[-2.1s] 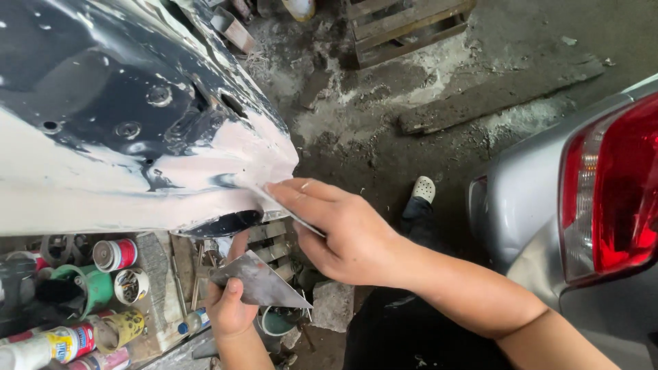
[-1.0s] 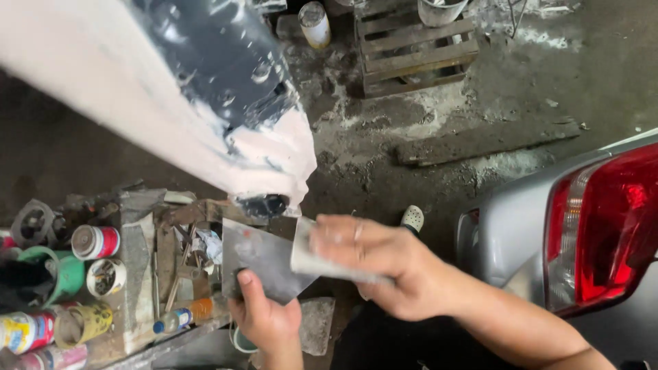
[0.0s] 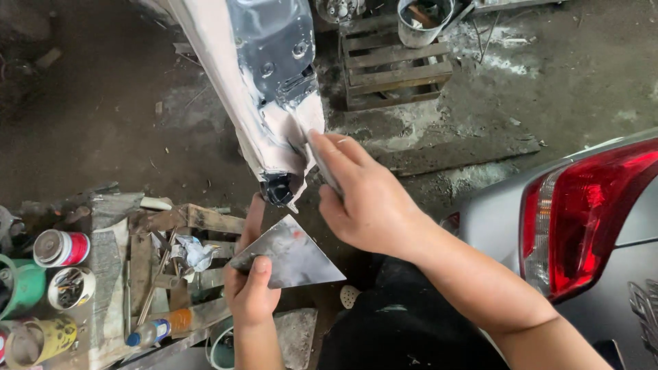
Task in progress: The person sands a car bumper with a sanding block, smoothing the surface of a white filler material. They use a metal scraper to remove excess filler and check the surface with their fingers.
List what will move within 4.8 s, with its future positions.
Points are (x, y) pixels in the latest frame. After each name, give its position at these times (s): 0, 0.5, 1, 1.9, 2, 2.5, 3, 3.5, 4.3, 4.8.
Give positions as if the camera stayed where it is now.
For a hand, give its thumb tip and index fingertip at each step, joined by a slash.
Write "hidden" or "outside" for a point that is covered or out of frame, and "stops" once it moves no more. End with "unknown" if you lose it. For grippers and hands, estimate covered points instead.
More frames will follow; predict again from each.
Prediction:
metal scraper with red spot: (290, 257) (293, 254) (267, 242) (243, 267) (244, 266) (243, 272) (241, 274) (243, 273) (260, 268) (283, 240)
plain metal filler spreader: (319, 159) (332, 145) (325, 241) (269, 158) (249, 160) (208, 161) (230, 155) (252, 162) (328, 184) (337, 169)
left hand: (260, 259)/(261, 205) (261, 251)/(270, 205) (248, 254)/(241, 226) (220, 284)/(214, 246) (223, 284)/(216, 247) (223, 288)/(215, 256) (221, 285)/(197, 252) (222, 286)/(203, 254) (234, 278)/(230, 247) (263, 238)/(267, 207)
right hand: (327, 191)/(313, 129) (342, 177)/(315, 120) (361, 248)/(319, 224) (295, 171)/(256, 179) (280, 169)/(242, 179) (248, 177)/(211, 182) (266, 180)/(232, 177) (274, 186)/(244, 189) (344, 204)/(327, 168) (349, 195)/(343, 156)

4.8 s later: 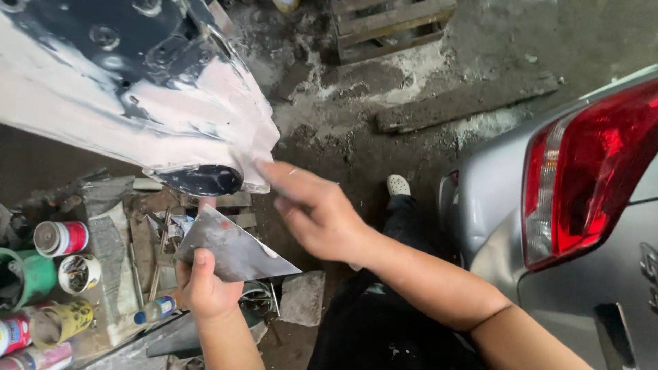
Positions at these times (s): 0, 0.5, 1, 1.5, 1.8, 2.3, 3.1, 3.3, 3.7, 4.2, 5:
metal scraper with red spot: (232, 250) (225, 241) (241, 248) (268, 223) (268, 228) (253, 239) (253, 237) (247, 239) (261, 235) (259, 233) (231, 235)
plain metal filler spreader: (262, 175) (291, 234) (308, 232) (310, 118) (299, 151) (290, 162) (309, 127) (313, 153) (299, 150) (289, 156) (315, 211)
left hand: (204, 255)/(214, 215) (206, 256)/(191, 222) (239, 261)/(238, 239) (247, 232)/(236, 186) (247, 235)/(243, 194) (226, 247)/(231, 207) (228, 244)/(233, 205) (221, 245)/(230, 212) (239, 234)/(234, 184) (232, 233)/(238, 194) (208, 249)/(194, 221)
right hand: (284, 200)/(265, 161) (328, 250)/(282, 218) (338, 253)/(298, 226) (326, 146)/(308, 101) (310, 175)/(296, 130) (304, 198)/(292, 139) (314, 163)/(308, 116) (328, 172)/(314, 129) (315, 183)/(304, 122) (299, 193)/(287, 139) (344, 238)/(301, 206)

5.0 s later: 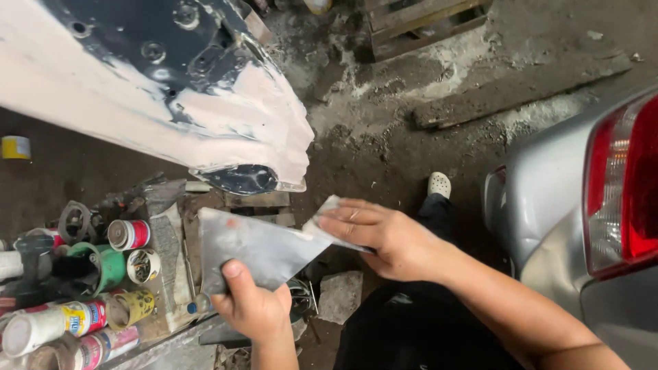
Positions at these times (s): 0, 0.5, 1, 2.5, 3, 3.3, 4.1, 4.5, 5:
metal scraper with red spot: (257, 250) (249, 277) (244, 259) (341, 280) (282, 269) (269, 259) (271, 249) (264, 260) (320, 207)
plain metal filler spreader: (334, 226) (334, 240) (332, 195) (311, 216) hidden hidden hidden hidden hidden
left hand: (236, 264)/(226, 236) (239, 286)/(245, 258) (220, 272)/(206, 228) (301, 291)/(302, 277) (280, 244)/(272, 236) (273, 235)/(270, 225) (273, 236)/(272, 214) (274, 237)/(271, 217) (268, 238)/(270, 231)
right hand: (364, 251)/(319, 223) (348, 257)/(322, 227) (337, 222)/(318, 184) (389, 213)/(373, 231) (218, 216)/(136, 125) (226, 209)/(138, 135) (189, 202)/(121, 112) (195, 191)/(107, 123) (195, 238)/(172, 150)

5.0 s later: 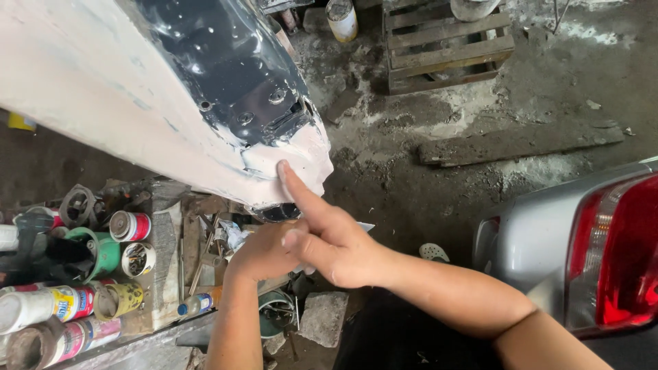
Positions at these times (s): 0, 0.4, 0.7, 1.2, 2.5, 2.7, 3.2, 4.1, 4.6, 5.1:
metal scraper with red spot: (362, 227) (347, 229) hidden hidden hidden hidden hidden (341, 229) (328, 229) (314, 230)
left hand: (316, 245)/(313, 239) (310, 256)/(303, 250) (314, 247)/(314, 230) (317, 248)/(316, 230) (315, 250)/(315, 237) (317, 251)/(311, 247) (311, 247)/(318, 238) (316, 246)/(321, 235) (320, 238)/(325, 236) (311, 235)/(301, 228)
right hand: (291, 240)/(284, 168) (267, 257)/(254, 168) (285, 234)/(247, 172) (295, 228)/(265, 159) (332, 239)/(340, 165) (337, 242)/(349, 174) (347, 245)/(365, 174) (331, 238)/(340, 180) (349, 225)/(367, 165) (349, 220)/(354, 162)

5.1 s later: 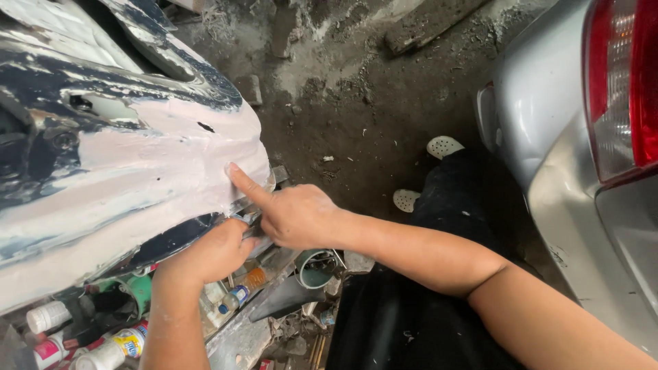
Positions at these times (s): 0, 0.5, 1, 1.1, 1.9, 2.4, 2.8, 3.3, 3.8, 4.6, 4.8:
metal scraper with red spot: (257, 236) hidden hidden hidden (245, 273) (249, 281) (274, 307) (309, 301) (324, 301) (335, 316) (337, 313)
left hand: (254, 244)/(244, 241) (248, 249)/(244, 215) (239, 255)/(233, 221) (236, 261)/(227, 226) (243, 279)/(233, 271) (246, 282)/(238, 277) (269, 305)/(262, 303) (302, 301)/(297, 301) (314, 303)/(314, 306) (322, 315)/(326, 313) (321, 313)/(324, 310)
right hand: (268, 220)/(236, 161) (208, 253)/(203, 171) (144, 279)/(166, 185) (129, 292)/(142, 193) (163, 233)/(55, 236) (220, 218)/(142, 237) (178, 220)/(97, 263) (233, 203)/(193, 244) (216, 208)/(169, 252) (184, 202)/(139, 226) (202, 200)/(167, 227)

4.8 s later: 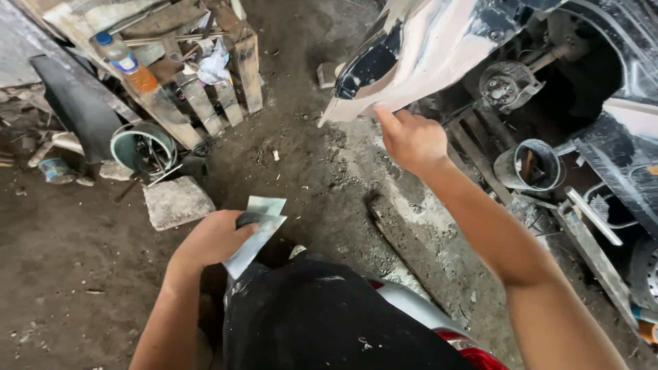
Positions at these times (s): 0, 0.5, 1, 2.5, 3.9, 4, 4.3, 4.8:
metal scraper with red spot: (255, 243) (283, 226) (274, 246) (324, 146) (322, 213) (320, 210) (308, 205) (293, 220)
plain metal filler spreader: (266, 208) (282, 185) (280, 183) (459, 143) (352, 144) (349, 143) (334, 140) (323, 163)
left hand: (256, 228)/(247, 227) (260, 219)/(272, 212) (269, 256)/(256, 221) (315, 134)/(327, 123) (306, 181)/(315, 187) (305, 181)/(314, 187) (293, 179)/(305, 181) (282, 191)/(291, 197)
right hand: (384, 128)/(377, 103) (310, 259)/(297, 194) (335, 219)/(328, 164) (479, 163)/(464, 126) (389, 240)/(360, 218) (387, 241)/(357, 221) (389, 235)/(375, 224) (439, 99)/(436, 40)

